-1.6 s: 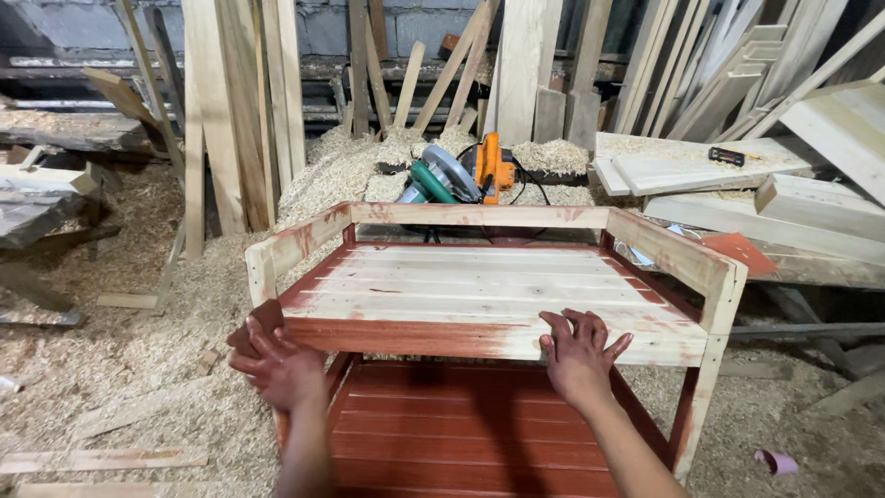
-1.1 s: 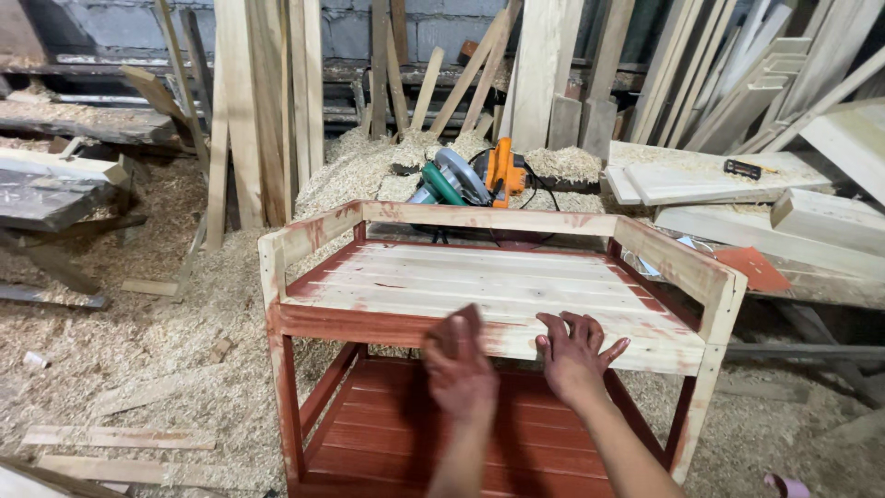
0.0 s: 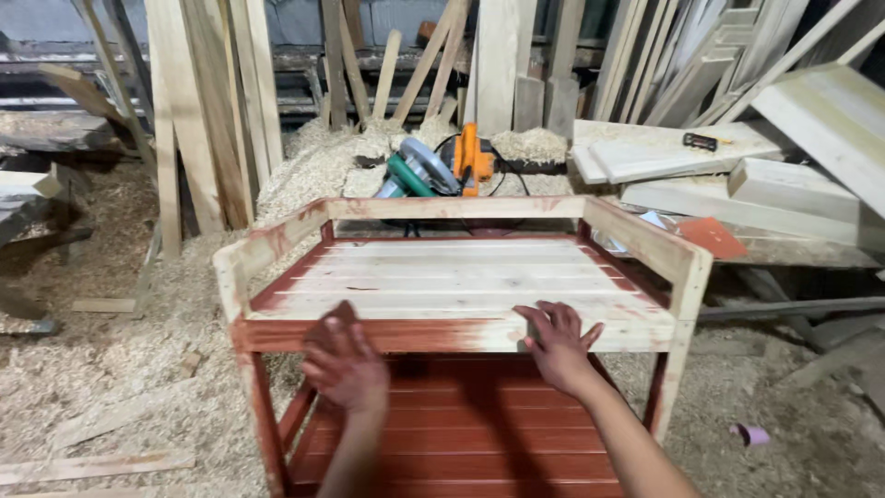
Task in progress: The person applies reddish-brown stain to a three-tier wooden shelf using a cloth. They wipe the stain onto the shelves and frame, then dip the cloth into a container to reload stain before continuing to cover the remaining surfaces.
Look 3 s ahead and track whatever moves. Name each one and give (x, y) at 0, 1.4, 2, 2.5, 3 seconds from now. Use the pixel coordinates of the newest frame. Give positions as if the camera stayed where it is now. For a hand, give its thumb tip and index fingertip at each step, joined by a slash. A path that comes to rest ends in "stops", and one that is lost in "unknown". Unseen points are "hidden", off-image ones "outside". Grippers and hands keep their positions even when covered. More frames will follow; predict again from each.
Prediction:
reddish-brown stain-soaked cloth: (333, 329) (239, 304) (637, 309) (451, 303) (636, 299)
left hand: (357, 324)/(319, 311) (248, 303)/(223, 297) (669, 302)/(648, 280) (420, 324)/(432, 304) (658, 297)/(641, 285)
right hand: (528, 344)/(520, 312) (670, 356)/(682, 311) (679, 373)/(672, 318) (661, 323)/(651, 313) (661, 336)/(644, 326)

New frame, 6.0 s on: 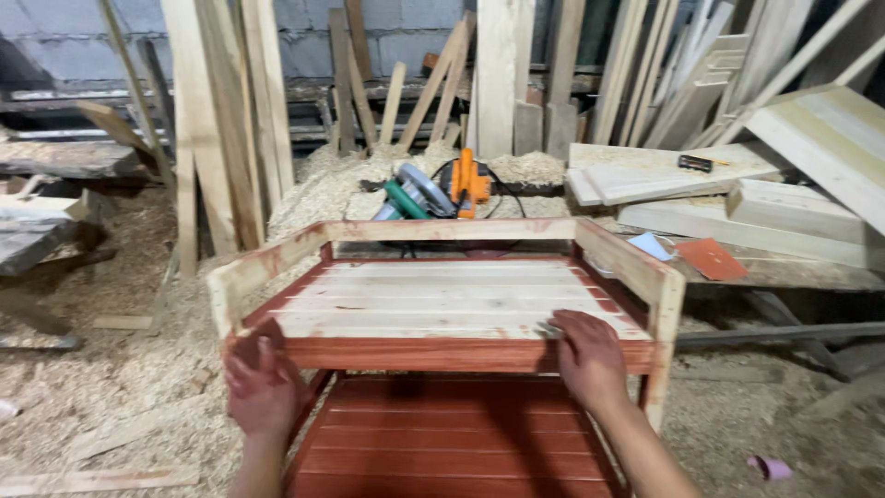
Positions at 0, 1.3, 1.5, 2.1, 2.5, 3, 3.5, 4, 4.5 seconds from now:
reddish-brown stain-soaked cloth: (259, 344) (252, 348) (368, 350) (257, 336) (447, 341) (631, 348) (552, 492) outside outside
left hand: (284, 351)/(260, 336) (281, 347)/(257, 331) (393, 354)/(382, 333) (252, 340)/(217, 332) (476, 349)/(434, 326) (660, 365)/(646, 328) (567, 459)/(557, 430) outside outside
right hand: (564, 340)/(554, 318) (503, 327)/(509, 329) (502, 328)/(506, 328) (561, 449)/(568, 414) outside/(620, 478) outside outside outside outside

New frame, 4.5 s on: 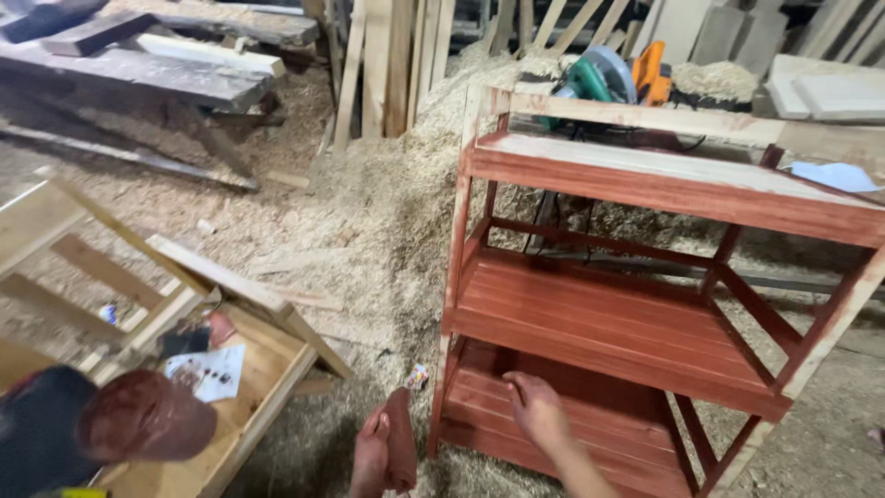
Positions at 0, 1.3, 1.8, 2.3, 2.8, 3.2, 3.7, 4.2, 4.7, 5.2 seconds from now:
reddish-brown stain-soaked cloth: (400, 437) (465, 85) (467, 113) (452, 263) (473, 127) (454, 278) (443, 349) (459, 260) (440, 379) (426, 438)
left hand: (389, 393)/(392, 378) (486, 88)/(472, 67) (482, 124)/(472, 96) (465, 269)/(455, 251) (487, 147)/(475, 115) (465, 288)/(461, 265) (460, 346)/(446, 330) (471, 273)/(466, 252) (449, 384)/(448, 367) (440, 420)/(430, 404)
right hand: (506, 381)/(504, 371) (511, 222)/(508, 209) (515, 255)/(513, 243) (502, 246)/(500, 232) (500, 240)/(497, 221) (502, 290)/(498, 266) (497, 352)/(487, 328) (504, 377)/(497, 352) (486, 401)/(479, 379) (476, 401)/(469, 384)

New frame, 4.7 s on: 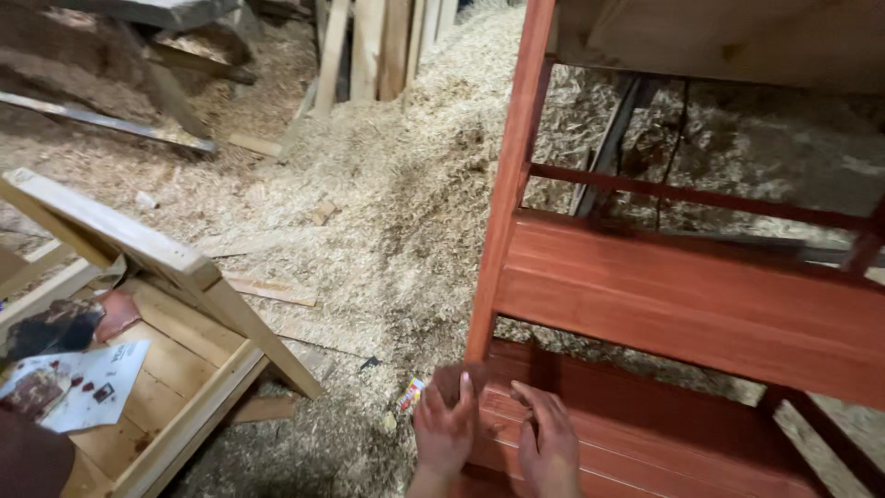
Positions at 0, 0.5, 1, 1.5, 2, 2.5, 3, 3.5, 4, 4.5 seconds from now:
reddish-brown stain-soaked cloth: (455, 386) (430, 483) outside (433, 471) (457, 339) (488, 234) (507, 135) outside outside outside
left hand: (469, 395)/(468, 367) (453, 453)/(438, 427) (415, 476)/(392, 454) (456, 451)/(442, 431) (481, 341)/(470, 315) (515, 242)/(508, 201) (541, 141)/(527, 93) outside outside outside
right hand: (530, 423)/(518, 386) (511, 423)/(501, 394) (505, 437)/(493, 409) (505, 436)/(493, 409) (525, 398)/(520, 368) (568, 373)/(565, 340) (600, 293)/(595, 243) (669, 195)/(665, 129) (794, 95)/(782, 29) outside

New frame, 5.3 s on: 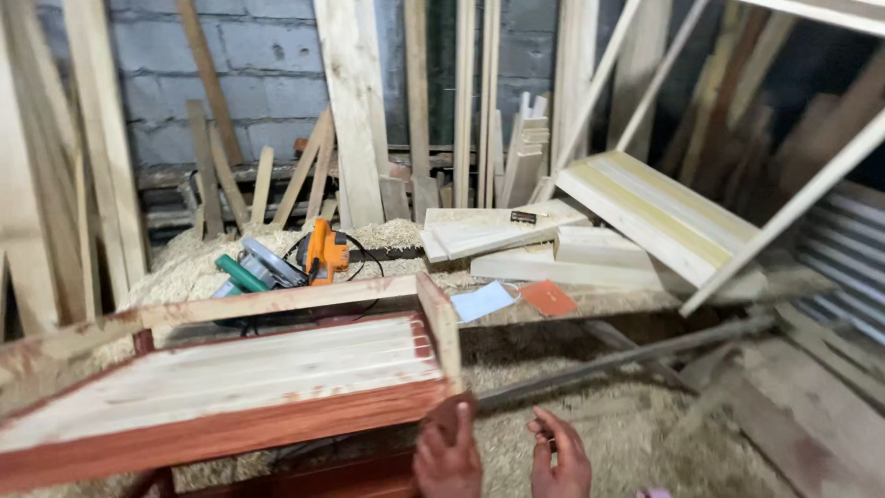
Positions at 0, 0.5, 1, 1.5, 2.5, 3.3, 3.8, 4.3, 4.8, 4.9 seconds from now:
reddish-brown stain-soaked cloth: (447, 419) (420, 312) (409, 311) (435, 488) (430, 461) (432, 417) outside (431, 463) (409, 349) (414, 400)
left hand: (469, 421)/(465, 388) (435, 319)/(423, 289) (436, 330)/(416, 296) (457, 497)/(440, 463) (454, 470)/(440, 439) (455, 417)/(430, 401) outside (442, 447)/(408, 450) (432, 334)/(401, 324) (433, 380)/(401, 380)
right hand: (544, 436)/(540, 409) (549, 426)/(540, 405) (537, 449)/(526, 424) (526, 459)/(514, 434) (506, 440)/(497, 416) (546, 487)/(536, 462) outside (540, 469)/(527, 448) (537, 434)/(525, 413) (529, 448)/(517, 429)

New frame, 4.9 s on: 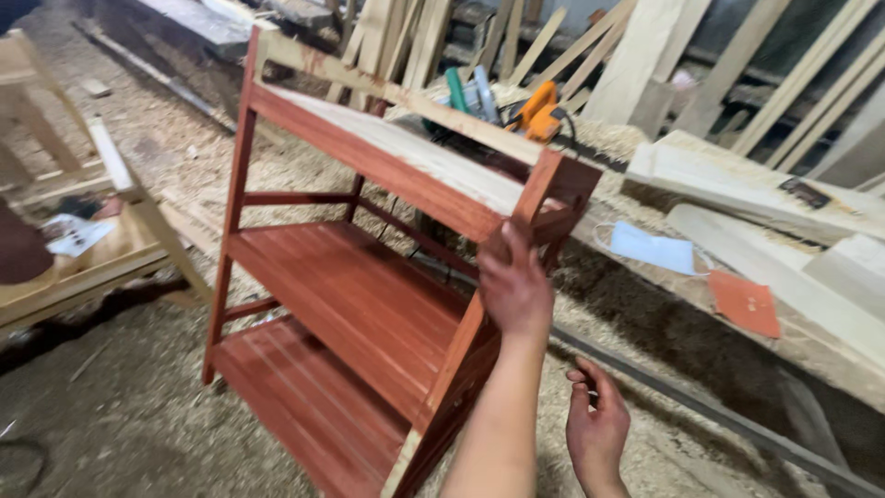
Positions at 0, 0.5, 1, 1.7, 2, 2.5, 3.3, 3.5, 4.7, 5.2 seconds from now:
reddish-brown stain-soaked cloth: (503, 248) (436, 409) (406, 493) outside outside outside (476, 411) (498, 366) (410, 357) (384, 390)
left hand: (533, 248)/(503, 221) (451, 400)/(420, 383) (407, 475)/(381, 465) outside outside outside (440, 382)/(417, 388) (467, 336)/(438, 340) (412, 330)/(410, 310) (396, 401)/(397, 372)
right hand: (579, 381)/(582, 358) (500, 413)/(498, 389) (473, 467)/(468, 445) outside outside outside (530, 428)/(528, 404) (549, 388)/(549, 365) (535, 377)/(537, 357) (501, 420)/(506, 398)

